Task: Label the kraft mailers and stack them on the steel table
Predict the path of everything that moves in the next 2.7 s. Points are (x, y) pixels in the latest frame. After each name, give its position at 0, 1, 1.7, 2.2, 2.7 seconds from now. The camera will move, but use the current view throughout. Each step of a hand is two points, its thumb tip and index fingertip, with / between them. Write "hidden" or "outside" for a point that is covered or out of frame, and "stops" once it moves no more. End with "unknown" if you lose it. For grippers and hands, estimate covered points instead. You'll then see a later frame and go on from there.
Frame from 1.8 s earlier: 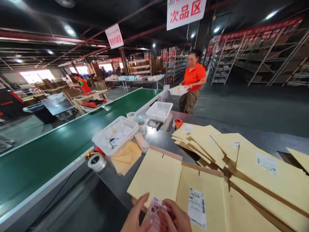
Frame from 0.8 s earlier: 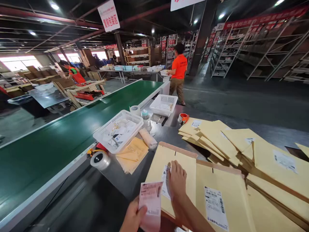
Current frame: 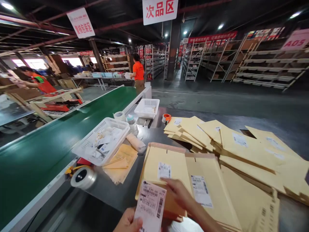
strip of shipping labels on backing paper: (150, 208) (168, 219) (158, 213) (156, 227) (160, 229)
white shipping label: (165, 171) (202, 192) stops
white shipping label: (151, 205) (169, 214) (159, 180) (156, 183) (161, 184)
kraft mailer: (166, 174) (207, 189) stops
left hand: (143, 213)/(150, 216) (164, 230)/(168, 221) (154, 222)/(150, 231) (146, 225)/(146, 222) outside/(151, 231)
right hand: (168, 183)/(161, 178) (173, 195)/(175, 194) (161, 165)/(161, 167) (153, 187)/(151, 172) (163, 212)/(154, 195)

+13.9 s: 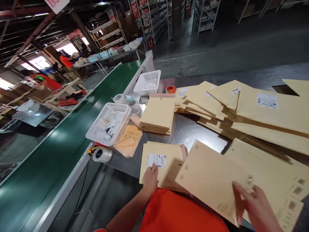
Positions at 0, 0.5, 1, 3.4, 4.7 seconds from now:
white shipping label: (156, 160) (156, 160) (156, 160) (161, 166) (155, 164)
kraft mailer: (163, 166) (163, 165) (163, 165) (171, 169) (165, 169)
left hand: (156, 180)/(157, 166) (157, 182)/(156, 166) (157, 182)/(155, 165) (192, 181)/(199, 179) (166, 177)/(178, 165)

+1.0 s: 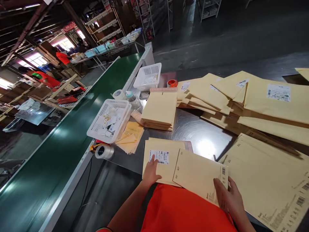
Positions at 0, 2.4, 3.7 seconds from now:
white shipping label: (159, 157) (164, 163) (158, 160)
kraft mailer: (166, 161) (174, 166) (167, 165)
left hand: (160, 178)/(158, 161) (196, 177)/(203, 176) (169, 173)/(181, 161)
right hand: (215, 178)/(220, 175) (188, 175)/(187, 174) unknown

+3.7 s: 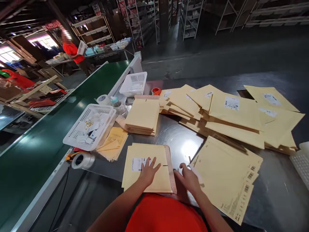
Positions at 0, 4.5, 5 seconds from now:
white shipping label: (140, 164) (146, 161) (151, 163)
flat kraft envelope with printed barcode: hidden (198, 175) (185, 184)
left hand: (150, 176)/(161, 164) (166, 170)/(169, 169) (170, 177)/(172, 176)

